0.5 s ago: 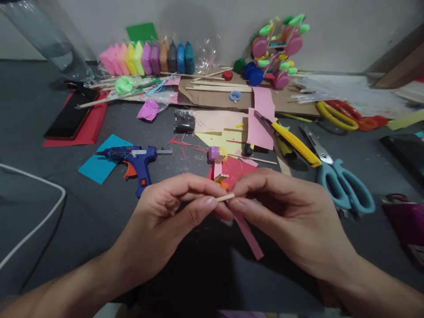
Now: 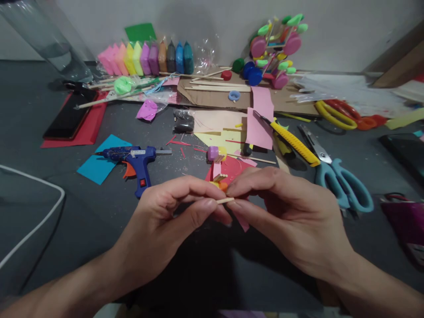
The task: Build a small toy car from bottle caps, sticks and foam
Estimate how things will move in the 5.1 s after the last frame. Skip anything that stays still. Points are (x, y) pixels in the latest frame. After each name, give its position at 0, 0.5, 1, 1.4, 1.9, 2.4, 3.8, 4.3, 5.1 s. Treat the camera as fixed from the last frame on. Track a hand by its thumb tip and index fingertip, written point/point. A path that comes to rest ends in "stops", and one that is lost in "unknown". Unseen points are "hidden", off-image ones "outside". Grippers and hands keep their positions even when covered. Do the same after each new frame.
short wooden stick: (223, 201) (219, 206) (220, 208) (221, 206) (205, 208) (205, 210) (218, 208) (205, 211) (217, 205)
narrow pink paper strip: (242, 221) (237, 222) (228, 219) (232, 224) (227, 226) (229, 228) (232, 232) (230, 232) (230, 228)
left hand: (224, 197)/(230, 200) (220, 190)/(228, 211) (223, 201)/(221, 214) (223, 204)/(221, 215) (216, 204)/(218, 214) (216, 207)/(215, 219) (216, 206)/(216, 219) (214, 206)/(213, 218) (217, 201)/(219, 215)
right hand: (223, 200)/(229, 203) (225, 209)/(228, 213) (221, 210)/(224, 215) (219, 207)/(226, 212) (213, 202)/(226, 218) (215, 204)/(225, 216) (210, 214)/(226, 221) (214, 210)/(223, 216) (213, 209)/(226, 217)

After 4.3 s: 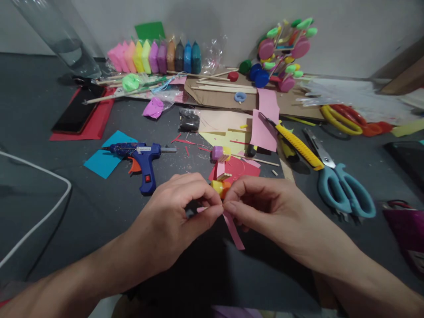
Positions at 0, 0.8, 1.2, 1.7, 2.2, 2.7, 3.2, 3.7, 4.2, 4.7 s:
short wooden stick: (209, 208) (222, 203) (210, 204) (211, 203) (208, 202) (209, 203) (210, 203) (214, 203) (211, 203) hidden
narrow pink paper strip: (233, 230) (233, 225) (231, 226) (231, 223) (229, 218) (236, 222) (238, 223) (241, 226) (232, 220) (235, 226)
left hand: (218, 204)/(216, 216) (221, 200)/(223, 213) (218, 200)/(215, 214) (218, 201)/(220, 212) (216, 197)/(215, 210) (218, 198)/(217, 210) (219, 199)/(219, 210) (219, 201)/(224, 211) (219, 199)/(222, 210) (218, 201)/(218, 217)
right hand: (218, 208)/(227, 214) (217, 207)/(230, 215) (222, 201)/(229, 214) (221, 199)/(228, 214) (218, 202)/(223, 211) (214, 207)/(226, 211) (217, 207)/(229, 212) (218, 208)/(232, 215) (215, 205)/(227, 217) (215, 202)/(228, 218)

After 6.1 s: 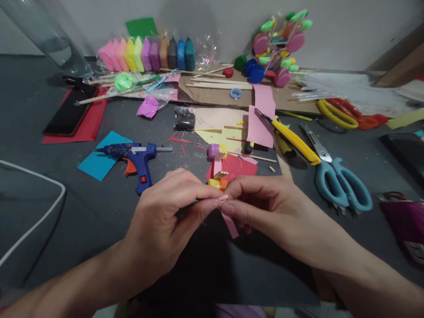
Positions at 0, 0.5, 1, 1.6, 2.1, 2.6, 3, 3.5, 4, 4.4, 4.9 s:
short wooden stick: (211, 199) (210, 197) (216, 194) (217, 195) (217, 190) (221, 197) (219, 197) (219, 199) (218, 201) (203, 202) (206, 202)
narrow pink paper strip: (229, 222) (231, 221) (235, 215) (237, 218) (234, 219) (243, 232) (245, 235) (238, 225) (245, 240) (251, 245) (240, 252)
left hand: (216, 197)/(224, 198) (213, 195)/(223, 197) (212, 191)/(227, 197) (216, 196)/(227, 195) (210, 189)/(223, 191) (212, 195)/(231, 200) (221, 196)/(227, 201) (217, 199)/(229, 204) (218, 192)/(222, 210) (217, 197)/(220, 207) (216, 199)/(218, 208)
right hand: (211, 204)/(224, 221) (211, 205)/(230, 224) (212, 202)/(227, 214) (219, 192)/(237, 221) (218, 202)/(236, 226) (222, 196)/(220, 196) (222, 201)/(228, 206) (223, 203)/(227, 203) (231, 206)/(225, 210) (224, 207)/(225, 209) (215, 202)/(225, 212)

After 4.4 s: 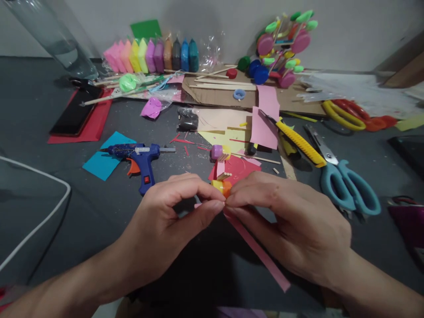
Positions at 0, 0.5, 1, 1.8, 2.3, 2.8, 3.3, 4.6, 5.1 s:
narrow pink paper strip: (256, 248) (244, 255) (225, 251) (226, 243) (228, 245) (229, 242) (223, 222) (229, 223) (230, 225)
left hand: (222, 199)/(224, 209) (220, 200)/(222, 210) (218, 200)/(218, 209) (219, 202)/(218, 214) (217, 205)/(216, 218) (219, 206)/(220, 217) (221, 204)/(223, 219) (219, 202)/(221, 214) (221, 200)/(218, 211)
right hand: (228, 209)/(229, 211) (219, 204)/(229, 214) (217, 201)/(227, 215) (214, 205)/(228, 223) (217, 205)/(231, 222) (222, 207)/(233, 222) (222, 207)/(232, 223) (220, 205)/(228, 220) (222, 201)/(230, 220)

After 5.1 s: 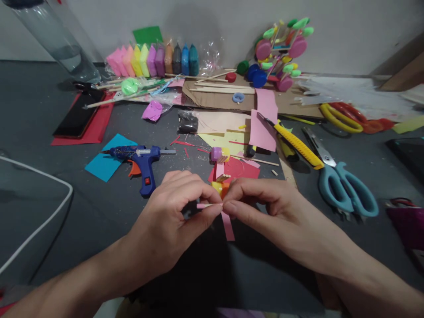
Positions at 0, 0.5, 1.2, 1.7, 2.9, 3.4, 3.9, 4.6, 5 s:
short wooden stick: (210, 205) (218, 202) (211, 203) (211, 203) (216, 202) (214, 202) (221, 202) (217, 203) (215, 204)
narrow pink paper strip: (228, 225) (225, 216) (225, 215) (225, 212) (232, 213) (230, 213) (231, 212) (229, 213) (227, 204)
left hand: (220, 201)/(216, 211) (216, 200)/(219, 211) (216, 201)/(218, 209) (217, 200)/(217, 207) (219, 201)/(225, 206) (217, 197)/(223, 206) (217, 199)/(224, 207) (216, 202)/(225, 210) (219, 200)/(220, 212)
right hand: (221, 202)/(228, 221) (220, 201)/(226, 218) (218, 199)/(226, 213) (220, 199)/(225, 212) (223, 202)/(233, 217) (220, 201)/(231, 216) (224, 202)/(229, 213) (224, 207)/(232, 215) (225, 203)/(228, 210)

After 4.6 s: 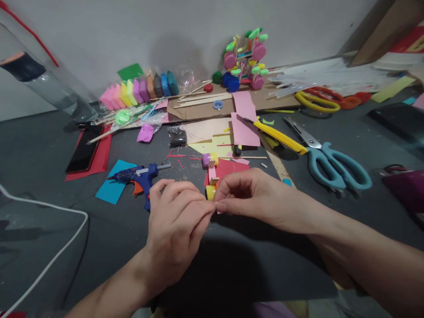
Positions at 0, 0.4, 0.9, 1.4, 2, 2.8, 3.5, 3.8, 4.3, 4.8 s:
narrow pink paper strip: (219, 211) (216, 204) (216, 204) (214, 203) (213, 201) (212, 205) stops
left hand: (207, 204)/(215, 210) (209, 202)/(211, 212) (208, 201)/(209, 212) (206, 203)/(218, 203) (207, 200)/(212, 205) (209, 203)/(207, 206) (210, 204)/(208, 209) (208, 202)/(206, 207) (208, 202)/(206, 207) (211, 202)/(210, 212)
right hand: (211, 207)/(222, 212) (214, 203)/(219, 209) (213, 203)/(218, 209) (213, 202)/(219, 211) (213, 194)/(210, 199) (218, 201)/(205, 203) (215, 209)/(201, 203) (219, 207)/(202, 204) (212, 207)/(204, 203) (211, 206)/(210, 208)

